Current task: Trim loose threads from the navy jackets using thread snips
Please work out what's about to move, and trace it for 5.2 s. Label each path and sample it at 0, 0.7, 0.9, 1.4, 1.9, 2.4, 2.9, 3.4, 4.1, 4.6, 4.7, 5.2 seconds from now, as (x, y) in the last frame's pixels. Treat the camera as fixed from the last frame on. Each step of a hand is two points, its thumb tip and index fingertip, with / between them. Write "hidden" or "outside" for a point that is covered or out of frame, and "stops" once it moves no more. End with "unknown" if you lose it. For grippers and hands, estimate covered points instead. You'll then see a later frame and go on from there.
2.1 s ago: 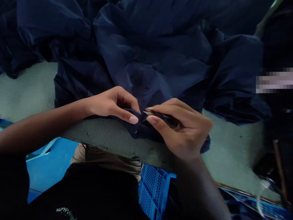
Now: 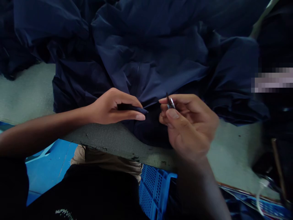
black thread snips: hidden (164, 117) (164, 118) (163, 118) (166, 119) (170, 108) (171, 115) (167, 117) (160, 119) (158, 118) stops
left hand: (145, 121)/(143, 115) (145, 122)/(138, 114) (146, 123)/(139, 115) (146, 123)/(139, 115) (145, 123)/(139, 115) (143, 115)/(153, 102) (141, 118)/(149, 106) (141, 122)/(143, 110) (139, 117)/(138, 113) (141, 120)/(135, 114) (140, 120)/(134, 115) (142, 123)/(134, 115)

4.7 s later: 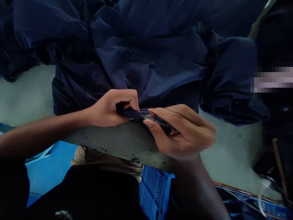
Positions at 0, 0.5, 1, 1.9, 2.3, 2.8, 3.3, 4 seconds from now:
black thread snips: (157, 119) (157, 120) (160, 119) (159, 122) (161, 122) (163, 123) (165, 121) (157, 121)
right hand: (144, 119)/(146, 112) (144, 119)/(146, 113) (146, 118)/(149, 111) (145, 121)/(148, 116) (148, 119)/(151, 115) (148, 120)/(150, 115) (149, 117)/(152, 114) (136, 119)/(143, 117)

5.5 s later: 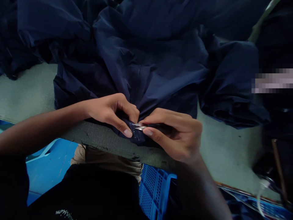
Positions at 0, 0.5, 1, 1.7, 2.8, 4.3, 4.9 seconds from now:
black thread snips: (155, 128) (157, 127) (155, 127) (156, 128) (179, 117) (185, 151) (186, 155)
navy jacket: (152, 73) (152, 73) (152, 73) (152, 73) (152, 72) (134, 89) (137, 92)
left hand: (133, 144)/(133, 136) (132, 141)/(133, 135) (132, 142)/(133, 136) (129, 145)/(135, 137) (141, 111)/(145, 101) (59, 133)/(49, 134) (71, 138)/(69, 137)
right hand: (140, 128)/(140, 127) (142, 126)/(143, 127) (142, 127)/(142, 127) (142, 127)/(142, 128) (153, 112)/(161, 116) (175, 140)/(172, 139) (174, 146)/(171, 144)

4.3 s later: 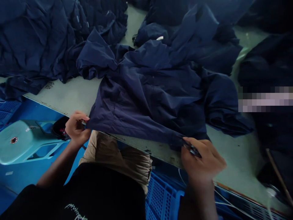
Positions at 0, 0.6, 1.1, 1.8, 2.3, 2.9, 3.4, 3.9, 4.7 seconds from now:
black thread snips: (192, 149) (193, 151) (167, 152) (127, 153) (125, 160) (136, 144) (137, 130) (134, 137) (134, 139)
navy jacket: (153, 95) (154, 98) (154, 100) (152, 99) (154, 100) (155, 101) (153, 101) (151, 101) (150, 101)
left hand: (95, 121)/(89, 120) (98, 129)/(99, 125) (110, 132)/(117, 131) (118, 140)/(122, 127) (123, 140)/(121, 138) (120, 135)/(117, 136) (117, 131)/(119, 128) (120, 136)/(121, 130) (120, 138)/(119, 130)

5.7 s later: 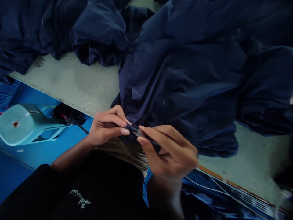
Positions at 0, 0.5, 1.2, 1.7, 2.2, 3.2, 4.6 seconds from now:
left hand: (127, 133)/(128, 126) (128, 133)/(128, 126) (127, 133)/(127, 126) (127, 135)/(127, 128) (128, 134)/(127, 128) (126, 133)/(127, 127) (123, 142)/(121, 138)

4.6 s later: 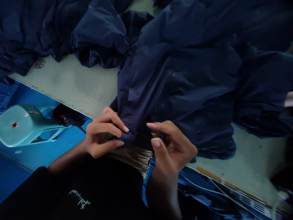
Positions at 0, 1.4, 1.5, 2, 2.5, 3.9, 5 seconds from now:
black thread snips: hidden (179, 107) (175, 109) (176, 107) (169, 110) (157, 119) (160, 114)
navy jacket: (179, 89) (199, 71) (198, 72) (192, 76) (186, 77) (178, 82) (176, 82)
left hand: (123, 144)/(121, 140) (141, 105)/(142, 104) (142, 106)/(144, 103) (142, 107)/(145, 109) (142, 110)/(150, 112) (138, 115)/(146, 118) (136, 114)/(146, 117)

